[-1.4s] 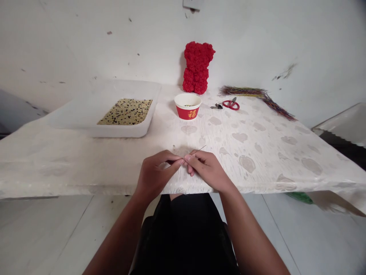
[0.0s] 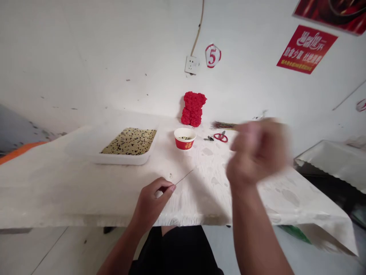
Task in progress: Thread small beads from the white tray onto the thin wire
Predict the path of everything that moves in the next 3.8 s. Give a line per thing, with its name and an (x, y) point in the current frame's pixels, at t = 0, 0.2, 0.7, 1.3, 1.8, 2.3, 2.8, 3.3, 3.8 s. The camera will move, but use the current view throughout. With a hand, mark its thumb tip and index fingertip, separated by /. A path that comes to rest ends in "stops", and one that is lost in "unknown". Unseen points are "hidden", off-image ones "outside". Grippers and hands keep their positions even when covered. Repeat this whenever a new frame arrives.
thin wire: (184, 178) (183, 180) (183, 182) (187, 185) (190, 187) (194, 186) (192, 188) stops
left hand: (173, 188)/(173, 191) (172, 187)/(172, 192) (174, 186)/(174, 191) (203, 210)/(209, 202) (170, 179)/(171, 181) (182, 188)/(181, 188) (181, 189)/(181, 188) (181, 189)/(179, 188) (183, 191)/(181, 189)
right hand: (221, 127)/(217, 131) (193, 146)/(194, 145) (186, 173)/(193, 187) (229, 131)/(231, 147) (196, 181)/(201, 196) (202, 182)/(206, 197) (199, 185)/(204, 199) (199, 184)/(204, 198) (195, 187)/(200, 199)

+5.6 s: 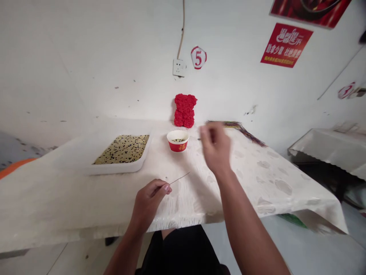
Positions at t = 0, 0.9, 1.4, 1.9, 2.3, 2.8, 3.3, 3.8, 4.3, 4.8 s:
thin wire: (179, 179) (165, 173) (174, 175) (178, 178) stops
left hand: (169, 187)/(169, 191) (155, 182)/(158, 191) (162, 183)/(164, 192) (165, 186)/(166, 193) stops
right hand: (199, 141)/(200, 141) (167, 180)/(166, 184) (187, 168)/(185, 175) (191, 169)/(187, 173) (190, 171)/(189, 172) (190, 176)/(190, 173) (190, 175)/(190, 174) (190, 175)/(190, 174) (190, 175)/(190, 174) (186, 176)/(184, 172)

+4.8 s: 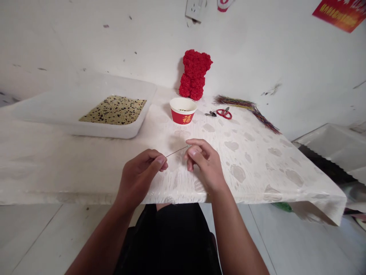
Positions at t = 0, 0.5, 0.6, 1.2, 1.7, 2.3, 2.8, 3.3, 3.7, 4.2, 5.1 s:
thin wire: (178, 151) (179, 149) (182, 154) (188, 157) (182, 155) (187, 161) (185, 161) (186, 169) (195, 163) (198, 160) (203, 159)
left hand: (161, 158)/(163, 167) (165, 154)/(165, 164) (169, 158)/(168, 166) (174, 164)/(174, 167) (170, 162)/(170, 168) (172, 164)/(171, 171) (172, 165)/(171, 171) (174, 173)/(174, 177) (123, 120)/(130, 121) unknown
right hand: (189, 148)/(187, 143) (181, 153)/(184, 164) (175, 157)/(180, 170) (176, 155)/(181, 172) unknown

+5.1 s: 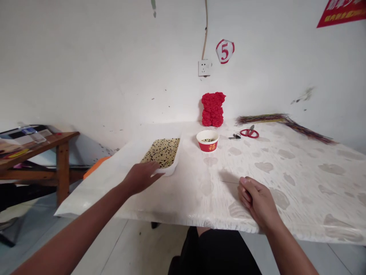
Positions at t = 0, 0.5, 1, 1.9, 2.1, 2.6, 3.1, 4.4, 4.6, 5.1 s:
thin wire: (232, 182) (231, 183) (229, 183) (225, 184) stops
left hand: (160, 174)/(155, 174) (164, 178)/(155, 178) (166, 172)/(156, 172) (159, 161)/(154, 161) (159, 165)/(156, 163) (135, 152)/(132, 149) (128, 151)/(127, 143) (126, 149)/(125, 141) (128, 149)/(127, 142) (126, 151)/(126, 145)
right hand: (240, 176)/(245, 193) (239, 177)/(245, 193) (236, 178)/(244, 193) (231, 180)/(237, 194) (231, 180)/(237, 194) stops

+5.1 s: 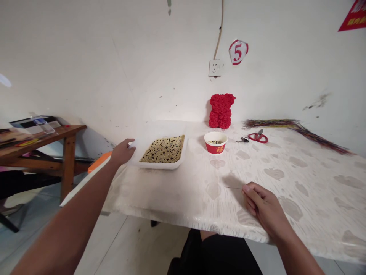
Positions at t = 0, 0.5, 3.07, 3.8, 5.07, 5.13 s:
white plastic tray of beads: (160, 147) (158, 147) (149, 160) (142, 162) (148, 159) (149, 159)
left hand: (134, 148)/(134, 141) (133, 149)/(133, 143) (133, 182)/(135, 180) (130, 187)/(130, 192) unknown

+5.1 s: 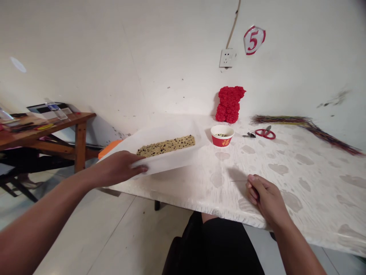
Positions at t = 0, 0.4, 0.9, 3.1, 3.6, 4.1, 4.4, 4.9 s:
white plastic tray of beads: (158, 146) (162, 148) hidden hidden (170, 156) (171, 157) (169, 156) (167, 156)
left hand: (147, 167)/(136, 173) (143, 177)/(148, 178) unknown

